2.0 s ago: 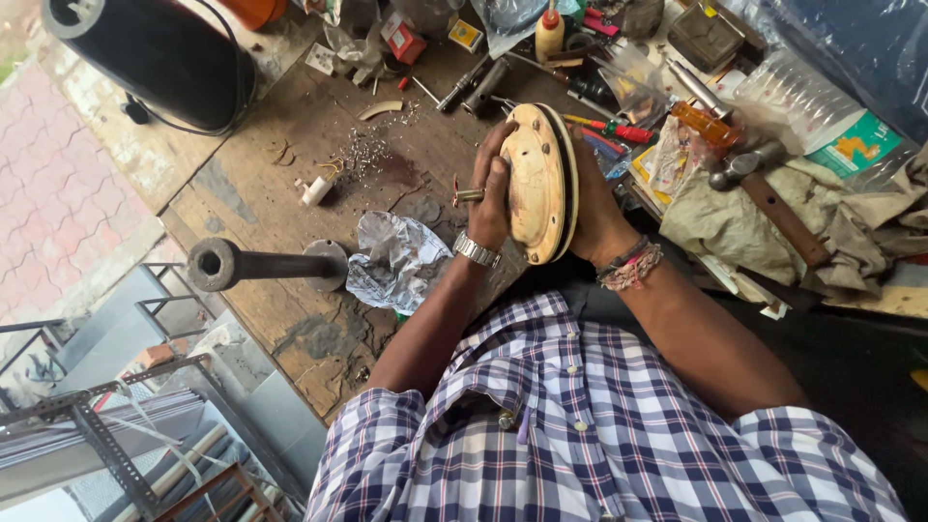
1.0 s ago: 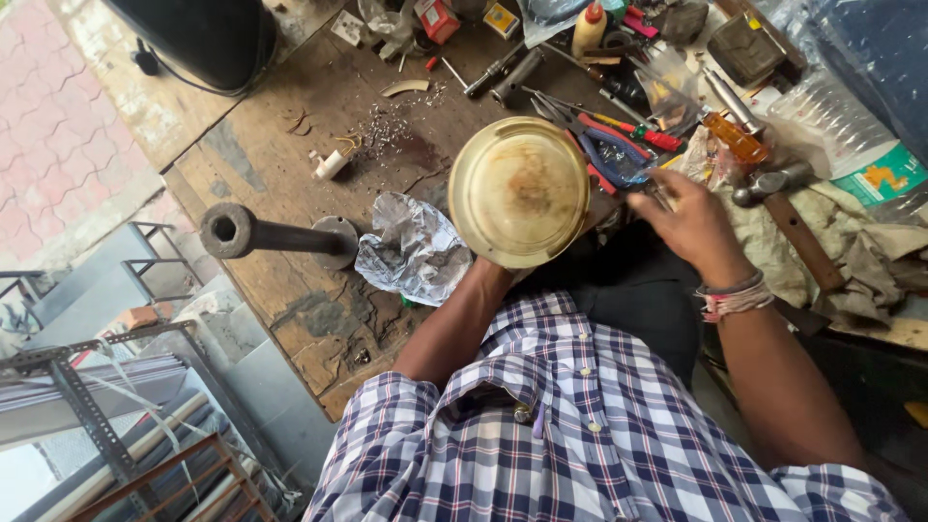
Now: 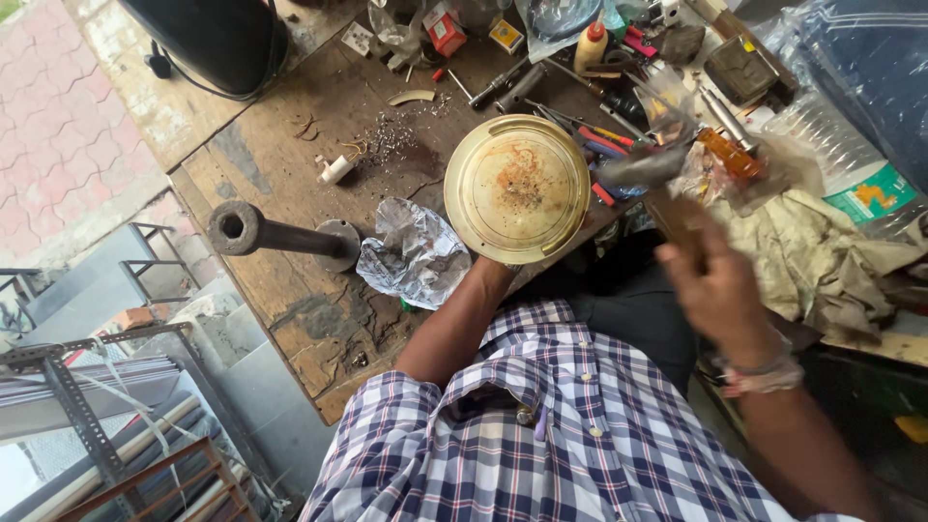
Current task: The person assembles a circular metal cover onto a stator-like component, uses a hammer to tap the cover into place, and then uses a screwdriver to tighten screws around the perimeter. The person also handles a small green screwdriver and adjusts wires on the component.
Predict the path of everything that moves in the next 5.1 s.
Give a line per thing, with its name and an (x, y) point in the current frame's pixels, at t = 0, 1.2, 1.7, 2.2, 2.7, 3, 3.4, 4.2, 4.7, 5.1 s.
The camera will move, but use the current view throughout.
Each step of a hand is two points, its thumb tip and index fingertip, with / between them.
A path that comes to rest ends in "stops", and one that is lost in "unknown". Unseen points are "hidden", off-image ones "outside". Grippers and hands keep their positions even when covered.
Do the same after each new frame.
wooden-handled ball-peen hammer: (667, 215) (607, 240) (634, 252) (630, 244) (622, 244) (584, 224) (602, 210) (628, 206) (626, 232) (609, 242)
right hand: (666, 249)/(699, 192) (602, 280)/(627, 220) (620, 289)/(645, 230) (604, 279)/(632, 223) (590, 271)/(602, 224) (590, 272)/(606, 221) (608, 266)/(628, 205) (627, 252)/(646, 197) (619, 280)/(642, 226) (595, 288)/(610, 236)

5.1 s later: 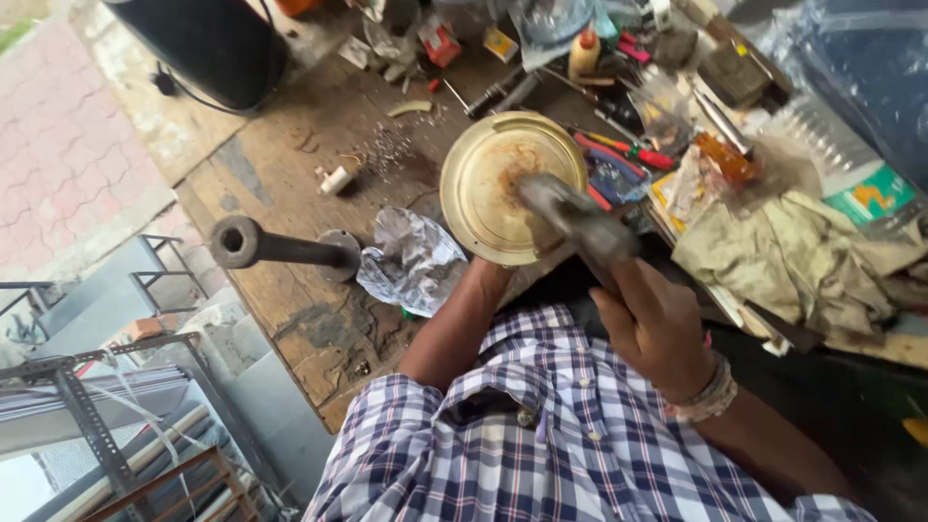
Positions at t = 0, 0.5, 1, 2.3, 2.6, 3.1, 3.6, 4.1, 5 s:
wooden-handled ball-peen hammer: (597, 249) (570, 216) (607, 224) (799, 260) stops
right hand: (591, 295)/(603, 244) (588, 249)/(594, 195) (598, 268)/(625, 216) (720, 269)/(730, 242) (612, 233)/(615, 213) (597, 211)/(583, 211) (587, 196)/(581, 213) (587, 196)/(581, 205) (576, 282)/(575, 265)

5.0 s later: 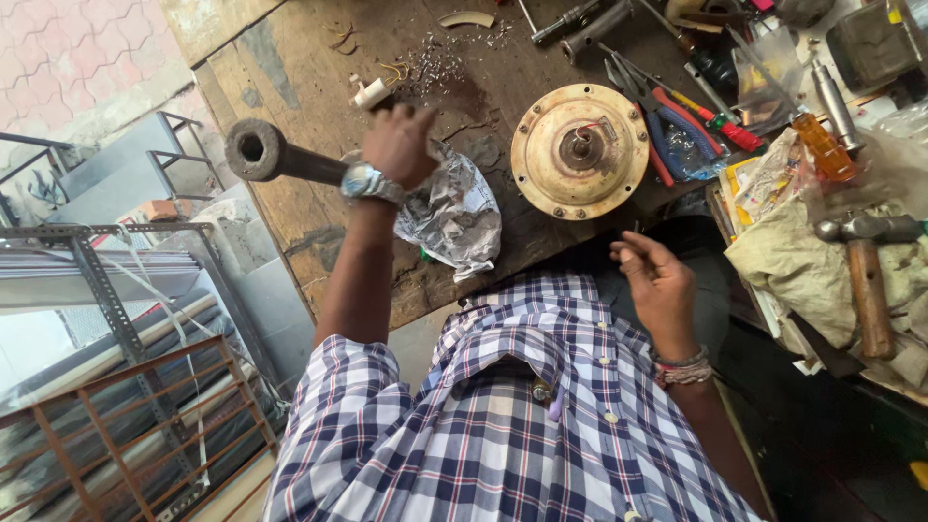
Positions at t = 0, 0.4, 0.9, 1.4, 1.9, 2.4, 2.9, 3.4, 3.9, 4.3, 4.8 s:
crumpled printed paper: (447, 212) (444, 98) (407, 11) stops
bunch of small metal screws: (376, 296) (376, 296) (376, 296) (373, 299) (377, 294) (434, 233) (511, 149) stops
left hand: (422, 152)/(430, 116) (392, 52)/(391, 48) (417, 184)/(406, 188) (376, 304)/(364, 287) (378, 301)/(379, 292) (413, 237)/(409, 229) (489, 146)/(483, 139) (480, 151)/(490, 130) (480, 159)/(481, 161) (543, 180)/(547, 182) (592, 168)/(588, 159)
right hand: (625, 254)/(626, 235) (615, 252)/(613, 236) (606, 256)/(604, 240) (600, 258)/(599, 244) (598, 261)/(596, 245) (597, 261)/(595, 245) (615, 272)/(615, 256) (597, 270)/(596, 256) (598, 269)/(596, 254) (578, 200)/(579, 182) (608, 173)/(608, 162)

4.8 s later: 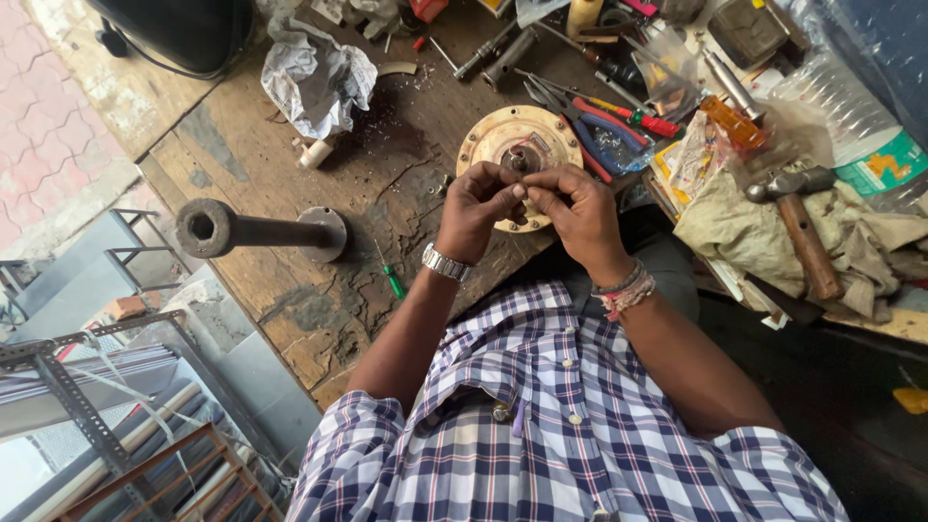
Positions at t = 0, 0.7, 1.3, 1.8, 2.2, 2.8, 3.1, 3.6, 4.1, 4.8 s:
left hand: (518, 189)/(513, 181) (514, 192)/(516, 183) (534, 206)/(502, 125) (547, 203)/(512, 130) (549, 204)/(513, 130) (545, 207)/(514, 132) stops
right hand: (530, 191)/(528, 181) (531, 203)/(531, 183) (585, 170)/(588, 160) (590, 181)/(585, 176) (597, 183)/(594, 181) (581, 193)/(579, 191) (572, 197)/(571, 194) (573, 204)/(577, 188) (569, 199)/(573, 190) (566, 200)/(569, 189)

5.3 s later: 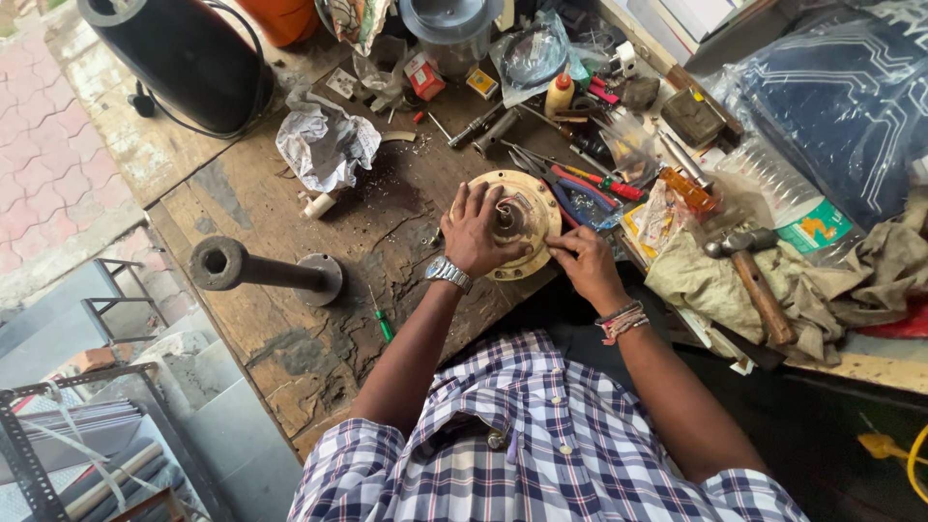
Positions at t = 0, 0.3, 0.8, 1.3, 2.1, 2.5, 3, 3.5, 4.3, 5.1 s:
left hand: (527, 252)/(498, 190) (529, 251)/(500, 188) (533, 249)/(504, 188) (534, 251)/(504, 190) (534, 252)/(503, 191) (535, 251)/(504, 190) (533, 251)/(504, 189) (533, 251)/(503, 189) (444, 224)/(418, 193) (436, 242)/(430, 239)
right hand: (550, 250)/(549, 240) (554, 245)/(554, 236) (556, 248)/(558, 240) (555, 247)/(561, 242) (558, 250)/(563, 243) (555, 249)/(561, 242) (553, 247)/(568, 246) (552, 246)/(565, 240) (570, 258)/(579, 231) (567, 270)/(569, 253)

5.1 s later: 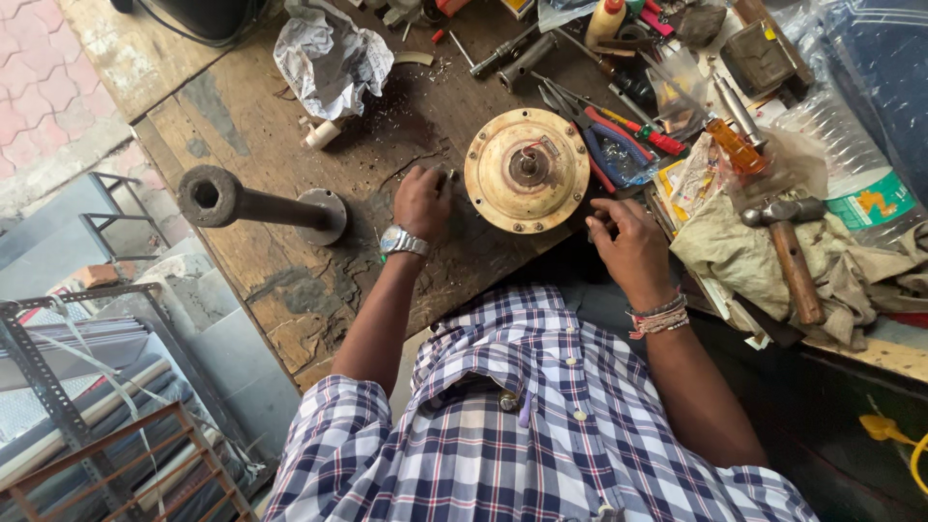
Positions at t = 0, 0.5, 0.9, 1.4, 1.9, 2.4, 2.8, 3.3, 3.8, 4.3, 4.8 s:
left hand: (449, 181)/(443, 177) (514, 106)/(512, 97) (517, 101)/(520, 95) (517, 103)/(521, 98) (488, 121)/(492, 111) (488, 125)/(489, 112) (489, 124)/(491, 114) (492, 123)/(484, 101) (480, 121)/(483, 95) (489, 125)/(492, 98) (489, 118)/(491, 109)
right hand: (590, 221)/(595, 203) (579, 227)/(583, 211) (588, 232)/(592, 217) (586, 232)/(590, 216) (582, 233)/(587, 218) (582, 235)/(587, 221) (581, 236)/(585, 223) (573, 241)/(579, 227) (565, 246)/(569, 233) stops

